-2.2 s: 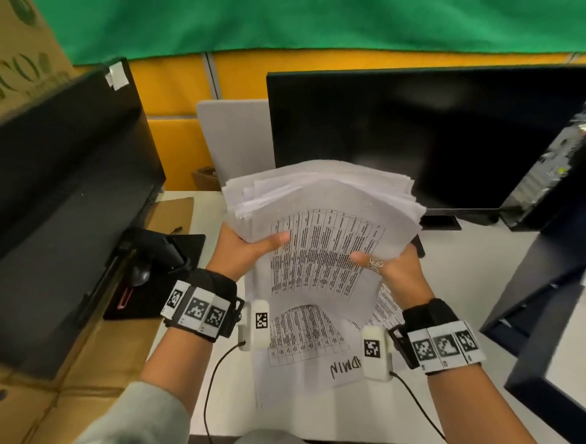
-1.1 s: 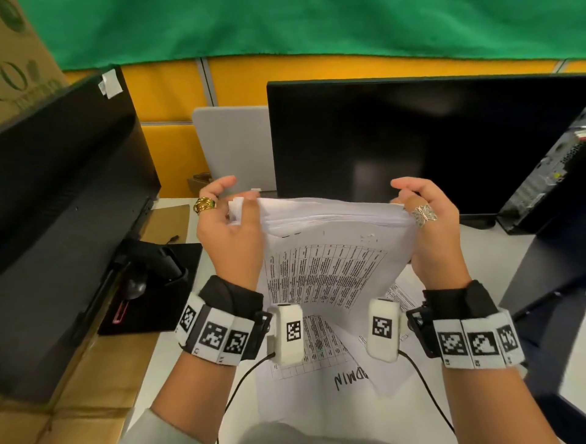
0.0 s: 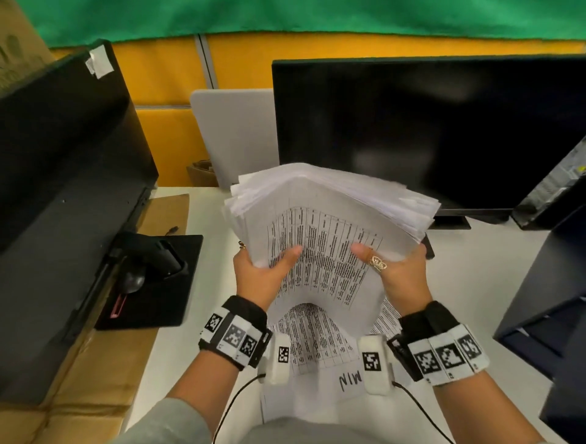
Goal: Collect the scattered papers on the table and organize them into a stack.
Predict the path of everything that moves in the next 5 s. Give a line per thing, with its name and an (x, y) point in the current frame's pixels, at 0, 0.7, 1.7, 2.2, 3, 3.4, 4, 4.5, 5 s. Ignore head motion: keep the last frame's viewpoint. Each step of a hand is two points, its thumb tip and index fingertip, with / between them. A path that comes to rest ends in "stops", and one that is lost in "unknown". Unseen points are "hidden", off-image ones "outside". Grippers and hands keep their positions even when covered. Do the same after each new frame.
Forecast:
thick stack of printed papers: (325, 245) (346, 205) (409, 212) (383, 240) (354, 254) (353, 229) (333, 215) (336, 252) (340, 258)
few loose printed sheets: (320, 357) (320, 357) (313, 309) (287, 314) (262, 245) (252, 208) hidden hidden hidden
left hand: (301, 249)/(280, 233) (314, 251)/(278, 231) (288, 299)/(283, 270) (270, 299)/(223, 296) (256, 259)/(256, 262) (242, 230)/(269, 242) (285, 260)/(272, 234) (307, 243)/(292, 210) (285, 213)/(284, 179)
right hand: (352, 250)/(370, 224) (397, 251)/(393, 234) (457, 275)/(454, 256) (426, 284)/(428, 264) (381, 271)/(381, 265) (381, 262)/(372, 241) (364, 269)/(375, 226) (374, 262)/(377, 217) (382, 250)/(387, 210)

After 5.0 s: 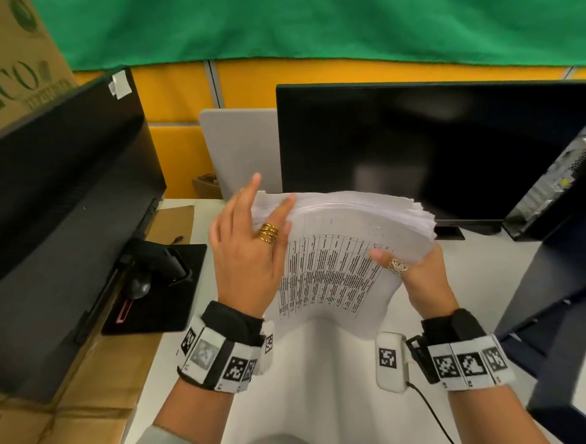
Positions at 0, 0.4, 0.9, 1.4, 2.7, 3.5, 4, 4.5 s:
thick stack of printed papers: (337, 261) (345, 259) (362, 267) (332, 269) (316, 304) (324, 275) (307, 297) (311, 263)
left hand: (287, 218)/(286, 189) (346, 238)/(326, 180) (389, 262)/(394, 184) (342, 240)/(313, 221) (244, 308)/(235, 295) (255, 288)/(243, 277) (254, 300)/(238, 283) (295, 268)/(199, 208)
right hand: (375, 254)/(380, 219) (368, 267)/(370, 231) (374, 266)/(376, 232) (352, 262)/(359, 242) (376, 295)/(378, 281) (367, 297)/(381, 279) (353, 310)/(368, 296) (354, 239)/(353, 249)

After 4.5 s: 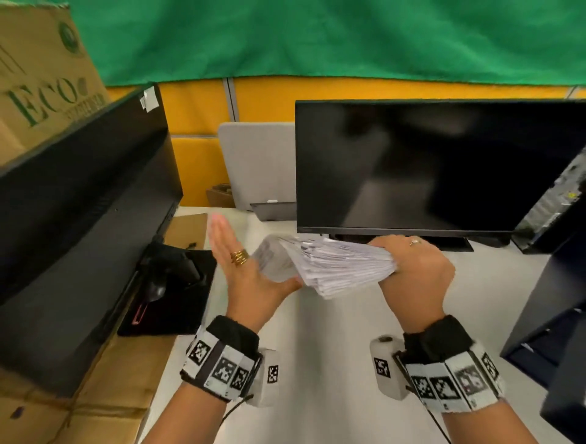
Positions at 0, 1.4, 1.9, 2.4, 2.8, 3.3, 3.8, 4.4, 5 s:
thick stack of printed papers: (328, 265) (340, 268) (343, 284) (347, 285) (347, 289) (347, 286) (326, 267) (333, 276) (332, 273)
left hand: (312, 270)/(225, 211) (302, 258)/(280, 230) (305, 259)/(279, 220) (307, 276)/(279, 227) (266, 241)/(258, 220) (304, 289)/(286, 254) (299, 279)/(286, 254) (308, 281)/(290, 250) (249, 235)/(241, 208)
right hand: (368, 243)/(367, 253) (372, 271)/(380, 235) (378, 280)/(378, 247) (392, 283)/(389, 242) (393, 279)/(386, 247) (414, 254)/(392, 244) (367, 250)/(371, 222) (416, 217)/(407, 209) (378, 267)/(375, 237)

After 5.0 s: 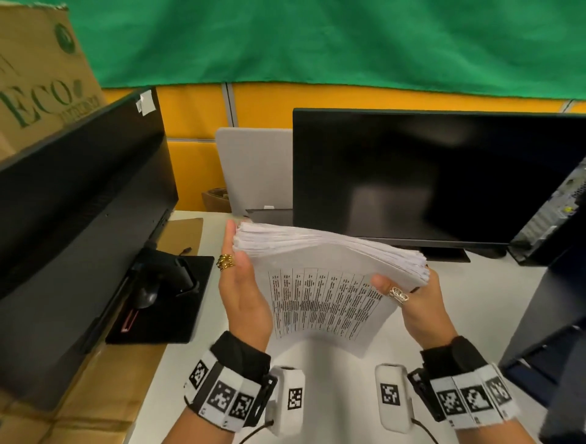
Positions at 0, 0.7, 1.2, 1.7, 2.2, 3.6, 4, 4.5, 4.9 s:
thick stack of printed papers: (327, 286) (325, 290) (330, 288) (332, 291) (334, 295) (335, 276) (331, 264) (305, 287) (303, 297)
left hand: (242, 245)/(234, 217) (273, 250)/(245, 218) (285, 256)/(274, 239) (276, 259)/(270, 251) (276, 255)/(243, 232) (288, 259)/(279, 243) (342, 241)/(323, 158) (245, 247)/(242, 233) (219, 262)/(215, 249)
right hand: (374, 280)/(371, 249) (358, 276)/(365, 247) (365, 267)/(374, 246) (375, 270)/(371, 244) (384, 281)/(375, 247) (359, 275)/(375, 260) (366, 264)/(359, 275) (365, 289)/(377, 277) (362, 292)/(366, 264)

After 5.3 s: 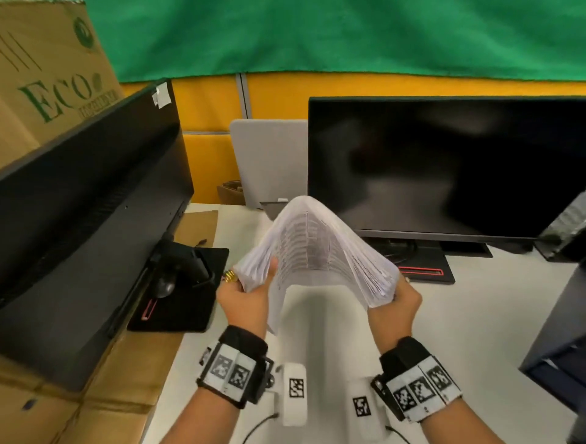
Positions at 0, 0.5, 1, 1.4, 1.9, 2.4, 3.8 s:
thick stack of printed papers: (314, 247) (330, 287) (335, 285) (327, 285) (329, 283) (340, 268) (347, 267)
left hand: (271, 261)/(264, 264) (278, 292)/(264, 274) (276, 288)/(265, 271) (272, 293)/(258, 270) (283, 274)/(194, 238) (331, 233)/(334, 226) (283, 190)/(267, 180)
right hand: (370, 276)/(371, 273) (376, 304)/(385, 273) (393, 296)/(396, 273) (380, 306)/(390, 278) (383, 292)/(386, 280) (376, 238)/(363, 238) (381, 260)/(390, 225)

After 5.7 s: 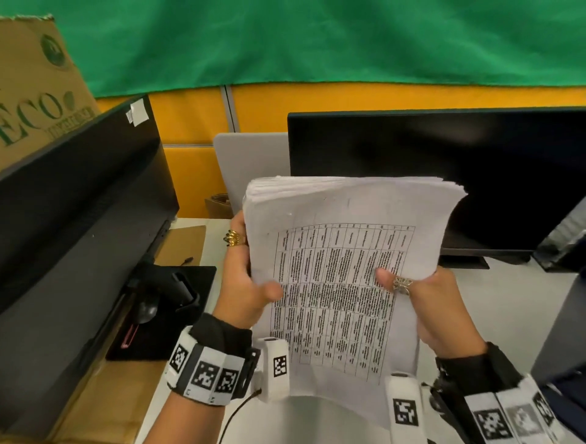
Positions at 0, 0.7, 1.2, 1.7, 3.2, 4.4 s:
thick stack of printed papers: (341, 288) (343, 276) (339, 271) (314, 314) (324, 334) (339, 322)
left hand: (297, 239)/(275, 205) (309, 288)/(290, 255) (292, 258)/(212, 225) (275, 274)/(277, 263) (247, 304)/(236, 300) (335, 289)/(324, 280)
right hand: (375, 274)/(383, 248) (366, 303)/(379, 279) (370, 286)/(375, 277) (349, 300)/(352, 295) (386, 326)/(394, 324) (373, 283)/(379, 293)

